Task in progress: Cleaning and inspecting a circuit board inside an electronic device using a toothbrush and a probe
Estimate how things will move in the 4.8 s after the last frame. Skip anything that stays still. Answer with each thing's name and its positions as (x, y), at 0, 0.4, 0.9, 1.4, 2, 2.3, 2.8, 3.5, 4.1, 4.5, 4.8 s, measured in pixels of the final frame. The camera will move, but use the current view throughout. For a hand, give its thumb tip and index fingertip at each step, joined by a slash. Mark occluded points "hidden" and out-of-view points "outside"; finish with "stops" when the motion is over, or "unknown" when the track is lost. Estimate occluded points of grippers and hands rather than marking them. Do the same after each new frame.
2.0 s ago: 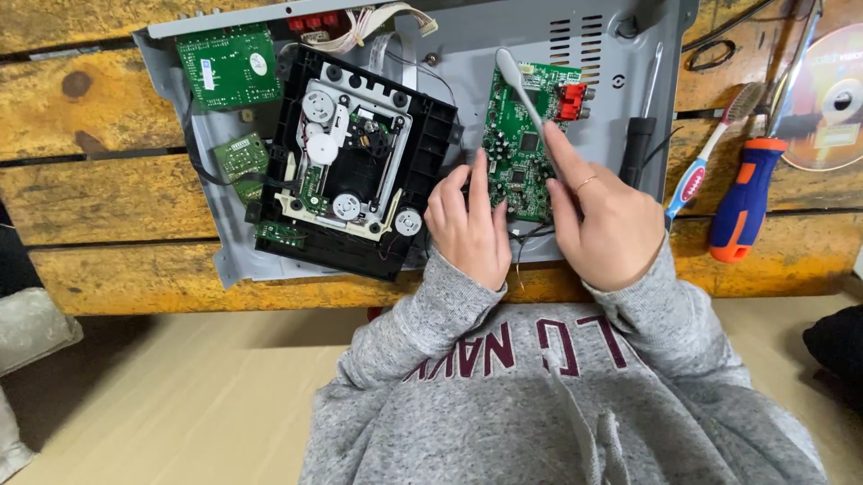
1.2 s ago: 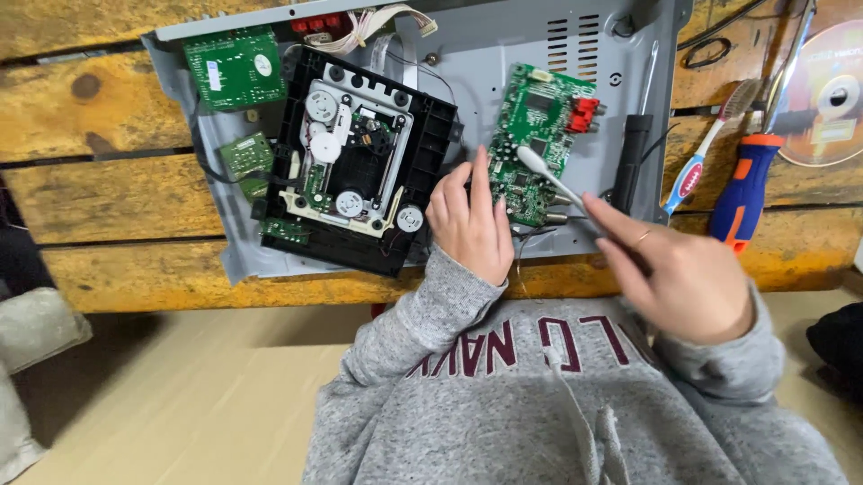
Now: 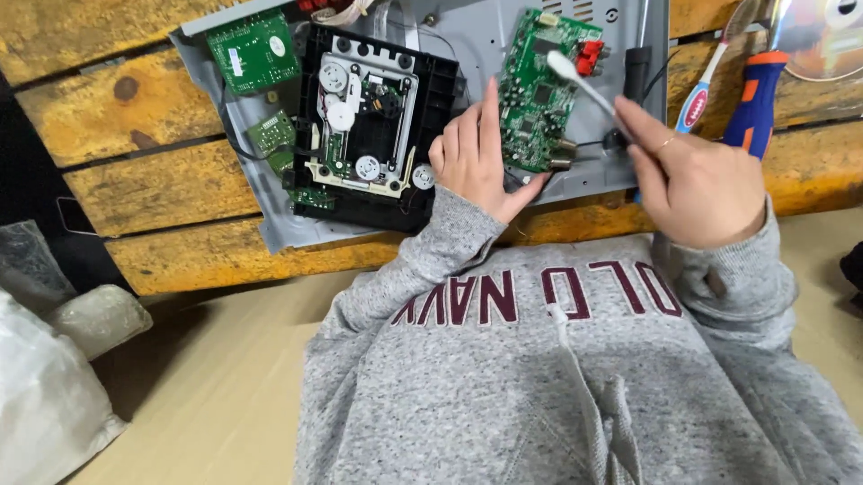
white and pink toothbrush: (607, 106) (605, 124) (628, 103) (632, 99) (614, 92) (617, 101) (614, 102) (615, 102) (621, 105) (658, 65) (647, 36)
green circuit board with red connectors: (545, 92) (551, 72) (551, 67) (553, 68) (560, 69) (552, 74) (536, 73) (536, 77) (555, 96) (554, 87) (558, 53)
left hand: (552, 166)/(488, 86) (549, 152)/(487, 83) (553, 156)/(502, 75) (547, 148)/(528, 142) (536, 144)/(541, 141) (518, 136)/(491, 96) (498, 123)/(474, 110) (497, 125)/(475, 129) (525, 135)/(504, 161) (520, 108)/(506, 138) (515, 65)/(493, 109)
right hand: (633, 150)/(614, 104) (646, 163)/(622, 117) (661, 149)/(639, 103) (671, 135)/(644, 95) (639, 130)/(620, 81) (640, 133)/(627, 87) (640, 133)/(630, 101) (639, 131)/(628, 105) (674, 144)/(649, 145) (636, 154)/(644, 149) (654, 107)/(646, 70)

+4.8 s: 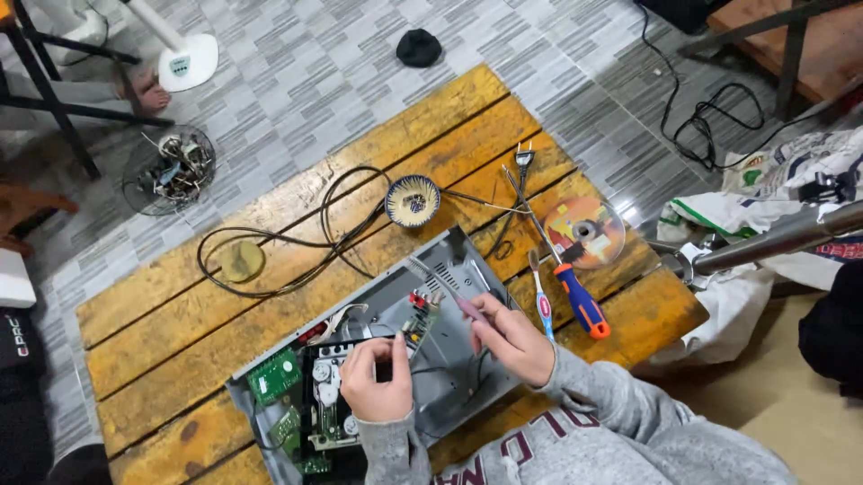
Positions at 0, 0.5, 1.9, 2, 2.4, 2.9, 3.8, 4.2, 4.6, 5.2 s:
white and pink toothbrush: (456, 298) (448, 312) (459, 301) (457, 311) (452, 306) (441, 329) (440, 334) (435, 322) (436, 328) (458, 312)
green circuit board with red connectors: (417, 321) (409, 314) (400, 306) (395, 312) (402, 306) (405, 302) (402, 308) (395, 310) (394, 314) (406, 312)
left hand: (397, 334)/(396, 358) (382, 320)/(383, 327) (395, 328)/(382, 312) (395, 326)/(380, 311) (402, 326)/(386, 312) (405, 327)/(386, 312) (404, 330)/(386, 315) (407, 330)/(383, 316) (405, 336)/(381, 322) (414, 338)/(393, 322)
right hand: (477, 325)/(469, 309) (483, 337)/(460, 309) (484, 330)/(466, 299) (485, 334)/(468, 303) (481, 335)/(461, 308) (476, 346)/(452, 323) (475, 353)/(450, 328) (467, 351)/(445, 325) (464, 363)/(443, 335) (482, 346)/(465, 313)

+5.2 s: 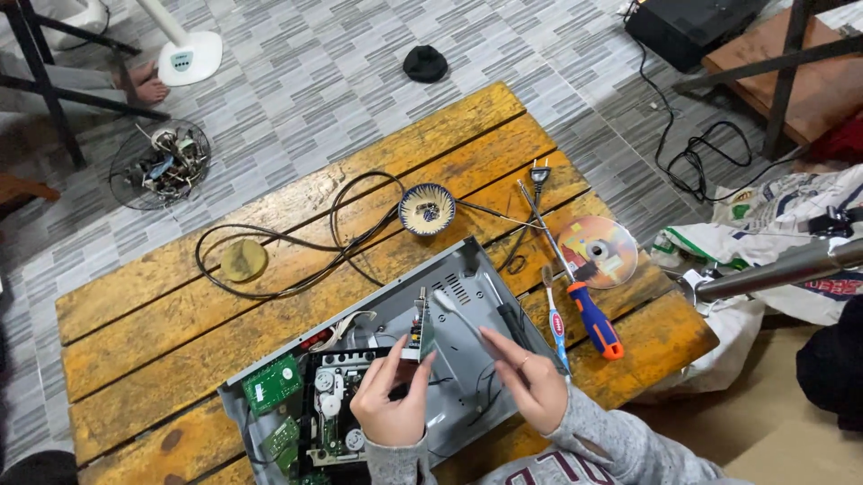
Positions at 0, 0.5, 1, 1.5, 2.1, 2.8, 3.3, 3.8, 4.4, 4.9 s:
white and pink toothbrush: (475, 330) (452, 355) (447, 356) (444, 372) (458, 358) (470, 353) (463, 350) (458, 341) (454, 360) (474, 357)
green circuit board with red connectors: (422, 327) (427, 331) (428, 338) (431, 339) (435, 338) (437, 337) (437, 340) (439, 340) (438, 337) (430, 338)
left hand: (429, 355)/(408, 337) (421, 355)/(402, 342) (417, 355)/(406, 360) (419, 356)/(410, 367) (437, 356)/(424, 365) (436, 355)/(422, 364) (440, 358)/(425, 363) (444, 360)/(430, 368) (432, 360)/(424, 367) (418, 363)/(414, 370)
right hand: (498, 367)/(481, 331) (465, 398)/(451, 342) (463, 402)/(449, 348) (462, 403)/(445, 354) (474, 392)/(453, 346) (479, 378)/(460, 336) (474, 375)/(458, 331) (467, 368)/(450, 325) (469, 382)/(448, 343) (483, 384)/(465, 343)

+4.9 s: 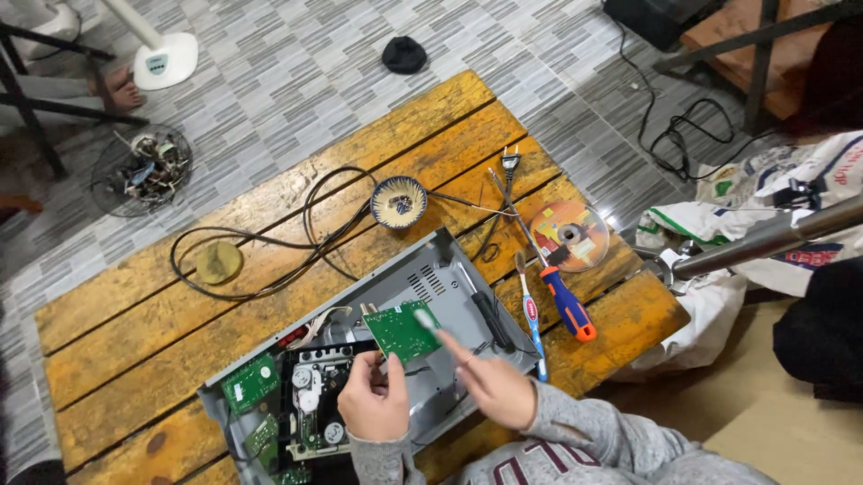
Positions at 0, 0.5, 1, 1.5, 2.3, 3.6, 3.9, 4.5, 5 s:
white and pink toothbrush: (448, 346) (442, 370) (448, 334) (435, 340) (436, 375) (444, 340) (445, 341) (455, 335) (450, 341)
green circuit board with red connectors: (403, 330) (399, 341) (400, 310) (408, 321) (409, 315) (383, 358) (403, 361) (423, 343) (419, 342)
left hand: (391, 356)/(388, 363) (376, 354)/(386, 370) (373, 354)/(386, 353) (370, 369)/(375, 359) (373, 366)/(392, 361) (381, 381)/(377, 383) (413, 388)/(401, 387) (455, 382)/(450, 378) (443, 381)/(444, 378)
right hand: (458, 372)/(438, 333) (460, 395)/(436, 355) (465, 359)/(441, 327) (465, 367)/(428, 332) (475, 376)/(440, 350) (472, 364)/(446, 335) (471, 364)/(446, 332) (483, 354)/(461, 331) (473, 359)/(453, 336)

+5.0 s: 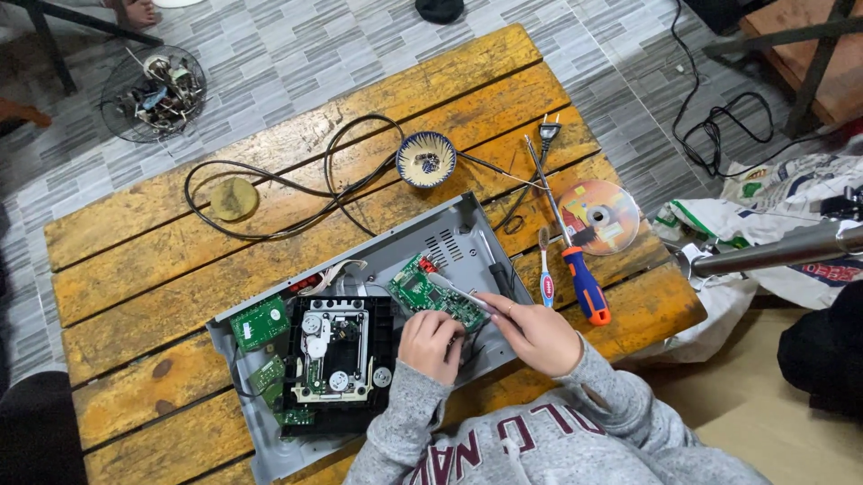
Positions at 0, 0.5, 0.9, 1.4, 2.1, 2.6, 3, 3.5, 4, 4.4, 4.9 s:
white and pink toothbrush: (472, 299) (468, 307) (470, 306) (461, 312) (480, 320) (477, 318) (469, 316) (457, 292) (453, 313) (447, 298) (450, 303)
left hand: (457, 337)/(459, 334) (443, 330)/(440, 323) (447, 328)/(446, 325) (453, 340)/(449, 329) (453, 341)/(449, 332) (452, 342)/(449, 336) (450, 342)/(449, 339) (448, 344)/(451, 344) (440, 354)/(445, 349) stops
right hand: (494, 319)/(476, 295) (488, 322)/(472, 291) (493, 328)/(470, 284) (484, 335)/(461, 308) (508, 339)/(479, 317) (504, 336)/(475, 313) (492, 336)/(468, 313) (480, 321)/(456, 294) (480, 329)/(451, 307) (471, 317)/(445, 293) (478, 324)/(449, 300)

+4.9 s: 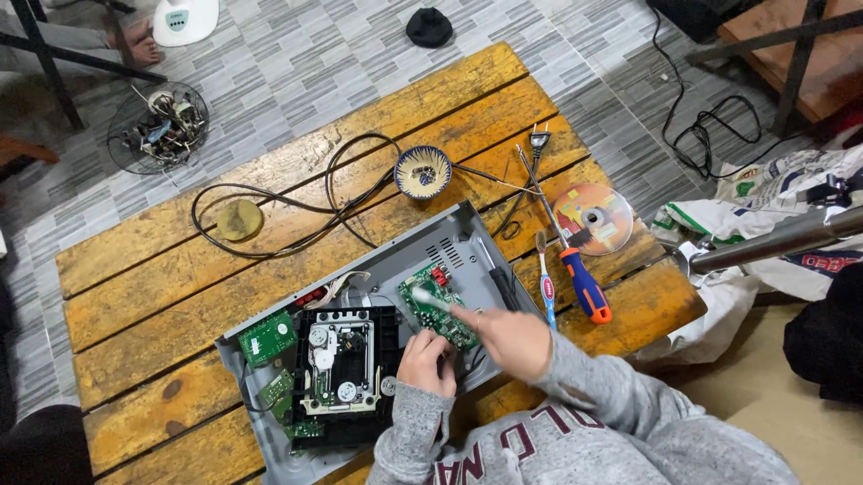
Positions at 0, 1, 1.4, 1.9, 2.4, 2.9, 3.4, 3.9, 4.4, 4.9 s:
white and pink toothbrush: (450, 310) (462, 322) (456, 316) (454, 316) (472, 292) (466, 292) (473, 299) (473, 296) stops
right hand: (479, 330)/(449, 308) (496, 346)/(470, 324) (485, 336)/(460, 317) (488, 344)/(458, 319) (498, 317)/(474, 293) (492, 320)/(469, 291) (501, 325)/(477, 297) (499, 321)/(476, 293) (506, 319)/(482, 291) (499, 321)/(480, 290)

